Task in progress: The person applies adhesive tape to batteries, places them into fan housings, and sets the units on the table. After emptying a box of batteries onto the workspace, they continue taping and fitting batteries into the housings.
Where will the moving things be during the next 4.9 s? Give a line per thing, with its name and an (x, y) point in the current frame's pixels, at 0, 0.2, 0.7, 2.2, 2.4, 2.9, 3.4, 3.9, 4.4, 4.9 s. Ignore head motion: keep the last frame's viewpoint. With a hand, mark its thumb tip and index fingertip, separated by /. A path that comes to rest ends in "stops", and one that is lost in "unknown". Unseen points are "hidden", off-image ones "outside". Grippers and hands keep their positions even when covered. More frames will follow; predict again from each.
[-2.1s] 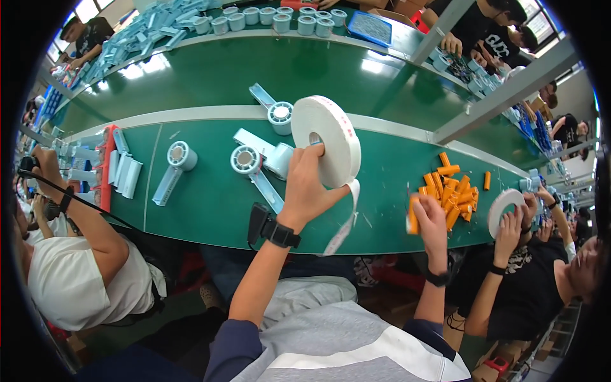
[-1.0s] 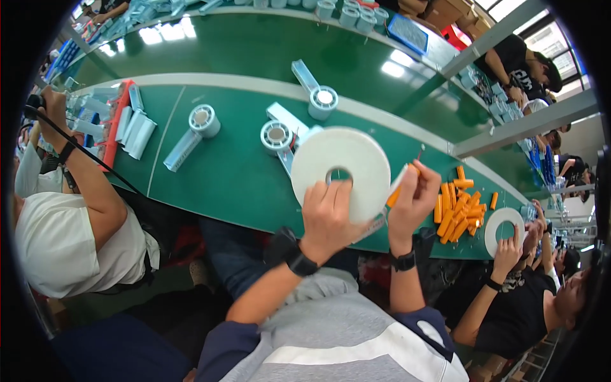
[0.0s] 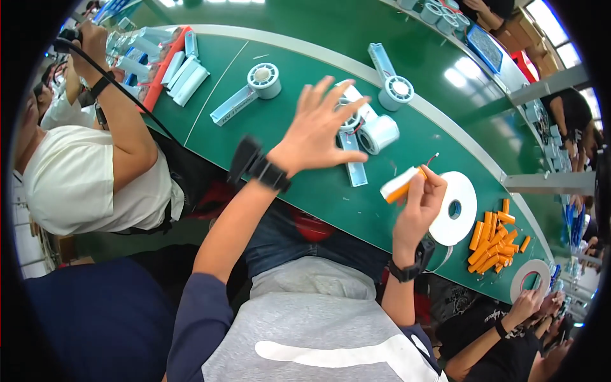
orange battery: (405, 186) (366, 157) (339, 173) (351, 172) (355, 176) (501, 103) (510, 108) stops
light blue fan housing: (350, 143) (351, 151) (356, 165) (343, 159) (343, 158) (486, 85) (508, 95) stops
light blue fan housing: (371, 122) (371, 122) (371, 122) (371, 122) (371, 122) (371, 122) (399, 99) (315, 96) (325, 99) (325, 99)
light blue fan housing: (390, 80) (390, 80) (390, 80) (390, 80) (390, 80) (390, 80) (396, 52) (385, 106) (400, 119) (400, 119)
left hand: (362, 140)/(362, 107) (369, 141)/(371, 120) (376, 136)/(374, 127) (361, 172)/(362, 151) (357, 162)/(354, 139) (307, 167)/(306, 147) (386, 126)/(379, 100) (296, 113)/(291, 96) (411, 233)/(412, 222) (428, 254)/(419, 253)
right hand: (422, 179)/(420, 171) (397, 171)/(408, 162) (385, 185)/(390, 176) (372, 189)/(380, 184) (366, 193)/(377, 181) (456, 102)/(464, 101) (399, 71)/(410, 65) (380, 119)/(386, 108) (469, 257)/(481, 261) (457, 249)/(466, 242)

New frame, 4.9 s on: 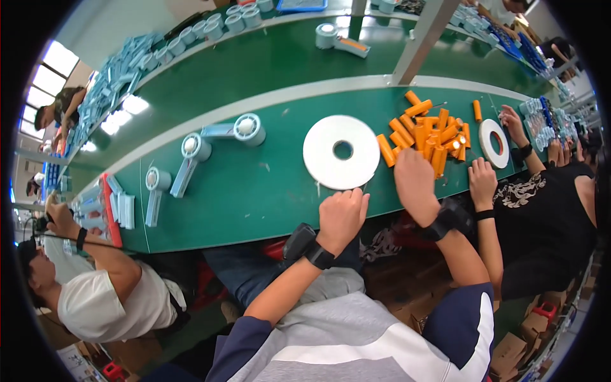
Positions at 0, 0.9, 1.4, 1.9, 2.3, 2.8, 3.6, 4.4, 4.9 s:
large white tape roll: (342, 152) (349, 152) (281, 175) (253, 189) (254, 200) (259, 198) (251, 195) (245, 207) (247, 206)
orange battery: hidden (397, 184) (382, 186) (363, 178) (356, 175) (355, 187) (306, 184) (300, 205) (298, 196)
left hand: (371, 200)/(359, 205) (334, 184)/(355, 156) (298, 221)/(276, 176) (299, 235)/(248, 182) (305, 245)/(253, 192) (305, 246)/(258, 190) (291, 227)/(274, 191) (279, 238)/(271, 209) (285, 236)/(273, 204)
right hand: (407, 173)/(410, 160) (404, 191)/(403, 176) (386, 196)/(377, 182) (356, 175)/(360, 161) (351, 161)/(348, 154) (361, 175)/(346, 163) (290, 160)/(295, 158) (288, 183)/(280, 180) (291, 181)/(291, 171)

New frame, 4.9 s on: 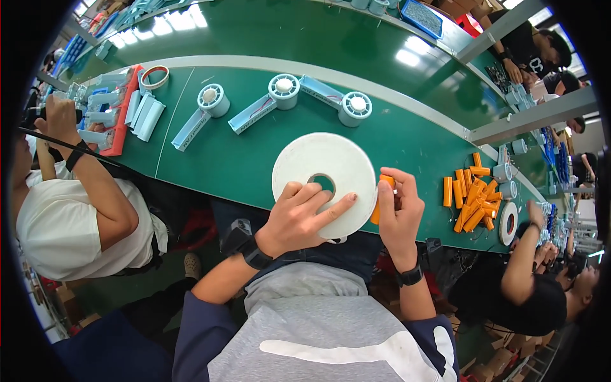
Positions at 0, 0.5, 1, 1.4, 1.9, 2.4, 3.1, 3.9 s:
large white tape roll: (324, 185) (340, 188) (331, 187) (330, 181) (326, 181) (328, 179) (339, 179) (329, 176)
orange battery: (382, 199) (404, 192) (389, 192) (386, 191) (381, 193) (381, 196) (385, 207) (385, 198)
left hand: (337, 228)/(355, 195) (363, 224)/(373, 185) (355, 227)/(364, 190) (345, 225)/(360, 190) (344, 230)/(352, 178) (358, 216)/(354, 164) (355, 225)/(359, 170) (366, 228)/(365, 177)
right hand: (384, 182)/(383, 171) (421, 174)/(420, 168) (403, 174)/(404, 168) (388, 187)/(396, 164) (374, 200)/(389, 166) (374, 206)/(389, 168) (377, 219)/(393, 176) (376, 210)/(393, 170)

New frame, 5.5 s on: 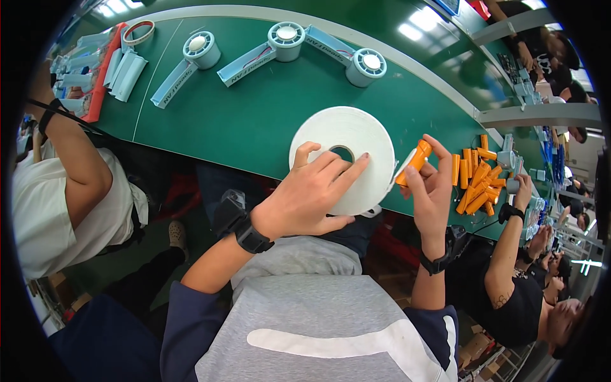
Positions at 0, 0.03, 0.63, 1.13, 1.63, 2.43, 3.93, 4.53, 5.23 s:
large white tape roll: (342, 159) (342, 157) (333, 166) (361, 113) (318, 75) (344, 122) (342, 144) (344, 160) (381, 149)
orange battery: (413, 163) (411, 164) (500, 130) (368, 214) (334, 227) (411, 165) (392, 171) (390, 182) (526, 171)
left hand: (357, 217)/(371, 156) (356, 217)/(371, 157) (343, 236)/(356, 188) (336, 176)/(345, 104) (304, 135)/(269, 69) (339, 182)/(353, 112) (345, 186)/(359, 137) (346, 197)/(359, 153) (391, 192)/(401, 151)
right hand: (409, 167)/(420, 139) (409, 166)/(420, 140) (503, 128)/(504, 125) (362, 209)/(347, 185) (333, 222)/(324, 203) (413, 152)/(414, 128) (410, 150)/(407, 150) (400, 158)/(400, 155) (540, 168)/(532, 163)

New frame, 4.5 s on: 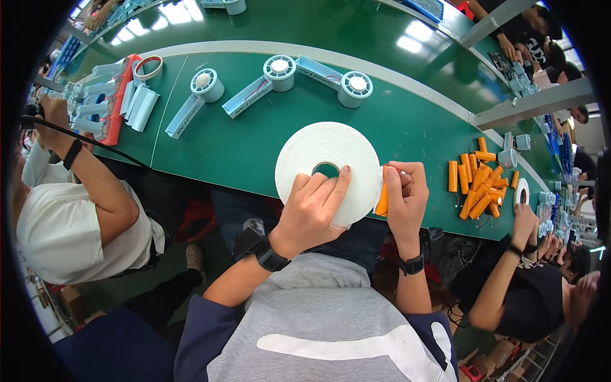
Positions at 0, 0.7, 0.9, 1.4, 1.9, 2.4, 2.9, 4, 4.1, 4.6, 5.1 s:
large white tape roll: (327, 174) (373, 163) (384, 162) (396, 149) stops
light blue fan housing: (263, 85) (263, 85) (263, 85) (268, 100) (282, 114) (304, 158) (283, 158) (285, 166) (284, 165) (288, 156) (295, 110)
orange battery: (384, 193) (524, 165) (470, 189) (404, 169) (393, 188) (354, 149) (327, 162) (288, 170) (288, 168) (288, 157) (281, 44)
left hand: (345, 211)/(350, 168) (391, 204)/(397, 163) (387, 197)/(394, 160) (273, 148)/(260, 120) (283, 137)/(281, 117) (309, 169)/(297, 161) (313, 154)/(306, 149) (318, 150)/(309, 150) (319, 151)/(310, 150) (322, 164)/(315, 158) (313, 178)/(308, 172)
right hand: (391, 169)/(391, 167) (536, 158)/(529, 155) (482, 177)/(476, 170) (384, 157)/(370, 154) (387, 166)/(375, 161) (373, 152)/(371, 138) (371, 171)/(376, 147) (346, 171)/(333, 165) (345, 170)/(329, 164) (349, 174)/(347, 165) (334, 184)/(337, 187)

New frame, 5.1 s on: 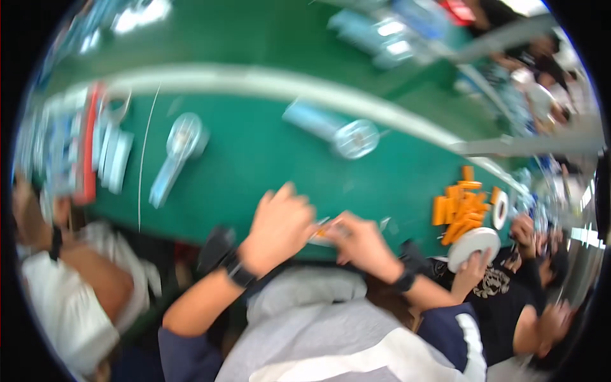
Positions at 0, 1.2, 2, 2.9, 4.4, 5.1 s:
light blue fan housing: (313, 229) (433, 141) stops
light blue fan housing: (336, 131) (342, 133) (357, 174) (348, 200) (331, 204) (331, 204)
orange battery: (327, 232) (459, 136) stops
orange battery: hidden (412, 211) (371, 218) (376, 219) (398, 229) (384, 224)
left hand: (309, 230)/(304, 225) (309, 147)/(322, 118) (343, 169)/(347, 162) (341, 195)/(339, 190) (307, 197)/(309, 176) (257, 213)/(267, 225)
right hand: (329, 232)/(331, 232) (404, 209)/(409, 200) (369, 206)/(370, 198) (371, 218)/(370, 212) (391, 219)/(395, 201) (383, 211)/(387, 202)

